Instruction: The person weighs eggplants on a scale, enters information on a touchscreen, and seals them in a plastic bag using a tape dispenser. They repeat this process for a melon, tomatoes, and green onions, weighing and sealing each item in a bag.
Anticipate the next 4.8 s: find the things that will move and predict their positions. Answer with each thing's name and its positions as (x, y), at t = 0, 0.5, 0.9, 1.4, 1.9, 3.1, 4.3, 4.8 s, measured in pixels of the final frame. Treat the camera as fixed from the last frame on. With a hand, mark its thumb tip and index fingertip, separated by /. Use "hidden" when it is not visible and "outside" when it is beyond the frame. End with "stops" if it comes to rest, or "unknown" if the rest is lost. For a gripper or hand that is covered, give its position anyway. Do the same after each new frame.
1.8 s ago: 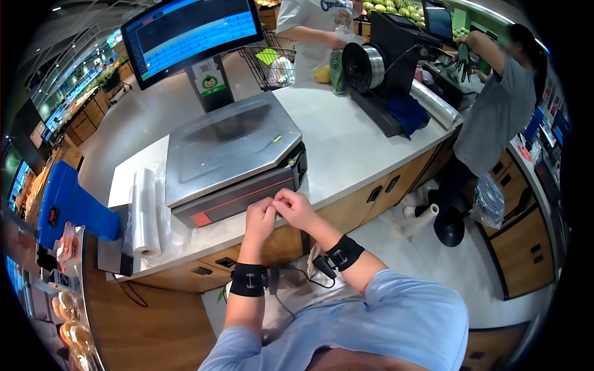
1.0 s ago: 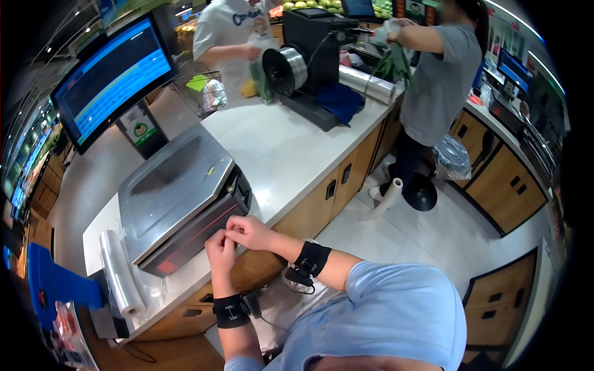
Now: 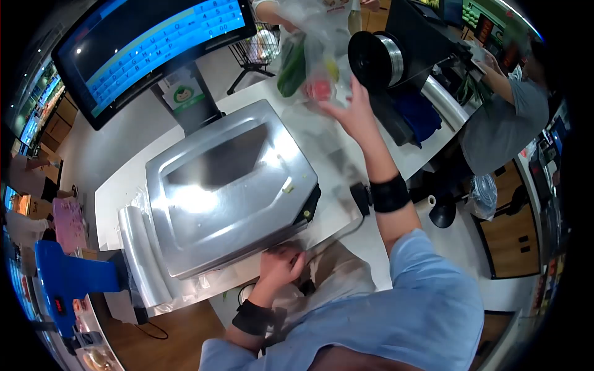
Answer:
clear bag of tomatoes: (319, 87) (355, 102) (386, 102) (248, 120) (227, 161) (207, 174) stops
left hand: (302, 251)/(299, 252) (345, 172)/(336, 173) (380, 123)/(364, 99) (197, 60)/(209, 72) (233, 142)/(233, 123) (157, 186)/(143, 123) (73, 80)/(69, 71) (131, 193)/(102, 152)
right hand: (324, 100)/(352, 74) (368, 81)/(362, 78) (386, 87)/(375, 77) (404, 76)/(389, 68) (298, 95)/(296, 71) (290, 95)/(275, 62) (338, 184)/(346, 197) (318, 172)/(321, 129)

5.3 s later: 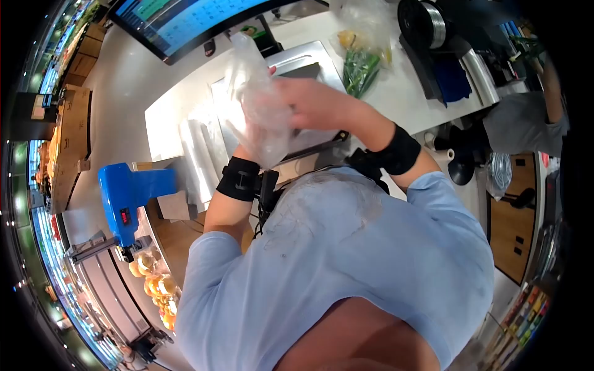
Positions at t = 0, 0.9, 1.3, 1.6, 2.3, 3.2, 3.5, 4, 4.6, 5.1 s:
clear bag of tomatoes: (264, 104) (270, 107) (282, 97) (284, 94) (305, 133) (160, 249) (147, 253) (143, 250) (163, 253) (407, 73)
white price label: hidden (360, 136) (307, 117) (311, 111) hidden hidden hidden hidden (161, 265) (383, 69)
left hand: (267, 86)/(275, 79) (208, 91)/(219, 96) (213, 86)/(230, 90) (210, 89)/(226, 97) (299, 118)/(280, 86) (142, 270)/(137, 272) (123, 262)/(119, 262) (116, 254)/(119, 257) (132, 254)/(131, 251) (328, 55)/(314, 50)
right hand: (282, 110)/(277, 98) (364, 129)/(364, 128) (313, 119)/(319, 100) (300, 124)/(313, 94) (291, 160)/(269, 132) (152, 262)/(154, 256) (138, 252)/(140, 251) (137, 248)/(140, 249) (154, 247)/(159, 244) (395, 53)/(388, 59)

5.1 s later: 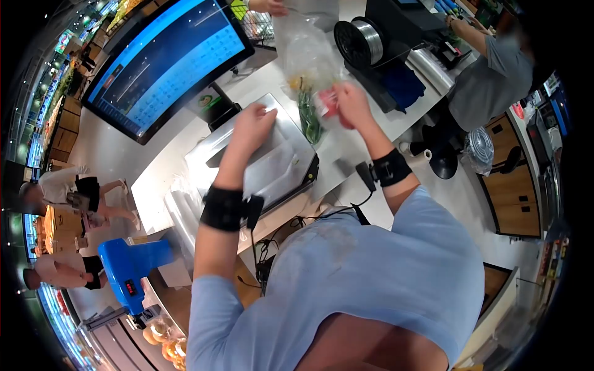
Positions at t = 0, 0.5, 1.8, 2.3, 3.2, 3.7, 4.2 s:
clear bag of tomatoes: (334, 106) (351, 70) (321, 12) stops
clear bag of green onions: (309, 115) (320, 105) (222, 172) (224, 174) (224, 174) (224, 174) (232, 171)
left hand: (274, 108)/(263, 105) (313, 75)/(306, 77) (253, 127)/(242, 128) (152, 150)/(148, 153) (153, 109)/(141, 106) (167, 124)/(156, 120) (255, 161)/(226, 129)
right hand: (334, 85)/(330, 92) (349, 55)/(350, 60) (340, 126)/(342, 131) (332, 138)/(338, 145) (333, 139)/(339, 145) (338, 131)/(342, 135) (265, 133)/(263, 126)

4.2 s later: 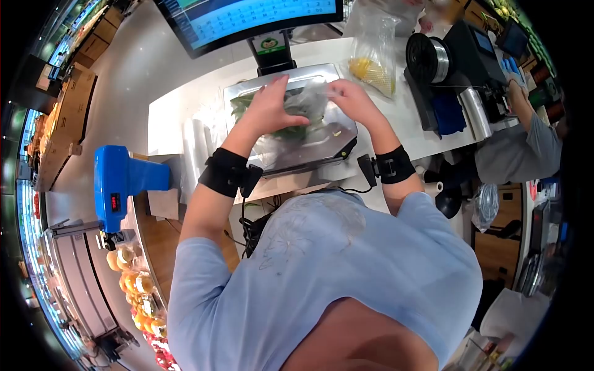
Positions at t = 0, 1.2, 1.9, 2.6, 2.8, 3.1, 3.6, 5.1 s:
clear bag of green onions: (278, 116) (231, 137) (249, 138) (245, 179) (222, 193) (222, 199) (192, 250) (120, 234)
white price label: hidden (355, 157) (303, 116) (288, 175) hidden hidden hidden hidden
left hand: (306, 115)/(289, 75) (179, 113)/(189, 89) (177, 115)/(193, 102) (173, 137)/(183, 131) (178, 164)/(182, 161) (197, 162)/(199, 147) (136, 207)/(140, 196) (100, 238)/(100, 243)
right hand: (325, 94)/(325, 88) (353, 155)/(355, 149) (317, 116)/(320, 103) (261, 128)/(243, 137) (261, 127)/(230, 156) (213, 189)/(193, 182) (161, 239)/(169, 251) (120, 243)/(124, 236)

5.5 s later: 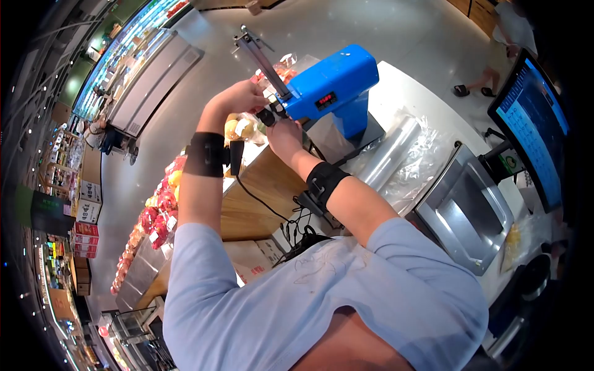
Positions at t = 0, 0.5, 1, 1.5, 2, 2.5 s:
clear bag of green onions: (278, 121) (347, 191) (505, 287) (505, 246) (514, 237) (560, 211)
left hand: (267, 100)/(257, 106) (354, 140)/(346, 143) (513, 236)/(509, 229) (517, 267)/(520, 256) (513, 261)/(515, 251) (512, 262)/(514, 255)
right hand: (269, 124)/(276, 129) (349, 164)/(346, 176) (528, 282)/(518, 277) (529, 234)/(522, 233) (537, 229)/(531, 227) (546, 234)/(547, 247)

